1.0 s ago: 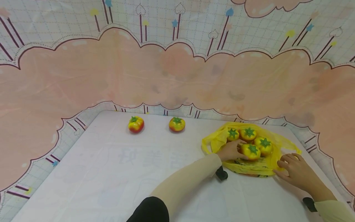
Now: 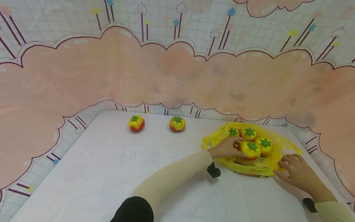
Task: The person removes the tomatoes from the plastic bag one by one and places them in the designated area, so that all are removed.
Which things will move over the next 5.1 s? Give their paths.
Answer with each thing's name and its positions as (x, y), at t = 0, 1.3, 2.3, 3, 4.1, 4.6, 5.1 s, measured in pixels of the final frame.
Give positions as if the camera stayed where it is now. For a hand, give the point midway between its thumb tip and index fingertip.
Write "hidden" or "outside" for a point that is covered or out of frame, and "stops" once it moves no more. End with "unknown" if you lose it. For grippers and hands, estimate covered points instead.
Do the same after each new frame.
yellow-red tomato: (250, 150) (218, 134) (171, 130) (136, 123) (108, 119) (111, 123) (113, 125)
left hand: (243, 148) (211, 133) (163, 130) (129, 122) (102, 119) (103, 123) (106, 125)

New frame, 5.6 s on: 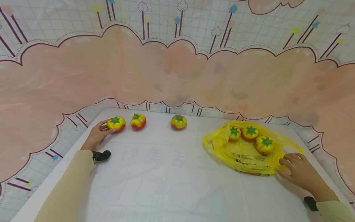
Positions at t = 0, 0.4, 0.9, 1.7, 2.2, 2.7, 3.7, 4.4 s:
left hand: (109, 124) (109, 124) (109, 123) (104, 115) (127, 102) (165, 97) (197, 104) (213, 107)

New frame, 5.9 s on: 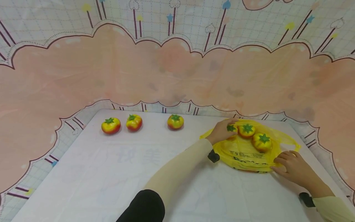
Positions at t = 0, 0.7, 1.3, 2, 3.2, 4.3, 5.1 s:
left hand: (234, 126) (231, 126) (231, 129) (231, 128) (222, 130) (225, 133) (227, 132)

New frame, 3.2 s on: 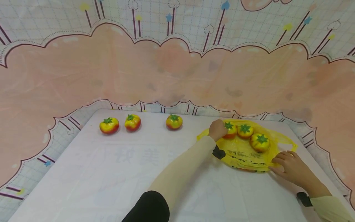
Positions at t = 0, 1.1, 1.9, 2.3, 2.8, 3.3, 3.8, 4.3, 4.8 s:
yellow-red tomato: (230, 130) (231, 132) (233, 134) (234, 136) (237, 137) (237, 142) (237, 142) (238, 137) (230, 130)
left hand: (220, 131) (223, 133) (225, 132) (229, 132) (232, 136) (232, 140) (232, 140) (233, 134) (224, 129)

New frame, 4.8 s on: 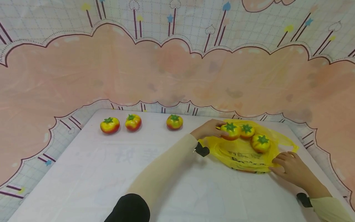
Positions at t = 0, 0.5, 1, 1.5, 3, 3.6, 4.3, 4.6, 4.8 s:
yellow-red tomato: (231, 131) (222, 129) (210, 126) (195, 125) (158, 124) stops
left hand: (224, 129) (216, 126) (203, 124) (189, 123) (151, 123) stops

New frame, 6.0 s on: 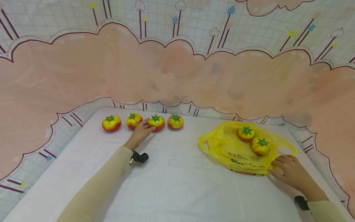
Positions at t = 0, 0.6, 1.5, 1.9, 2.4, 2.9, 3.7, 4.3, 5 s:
left hand: (148, 123) (146, 121) (159, 119) (175, 118) (193, 117) (210, 116) (238, 122) (250, 129) (255, 140)

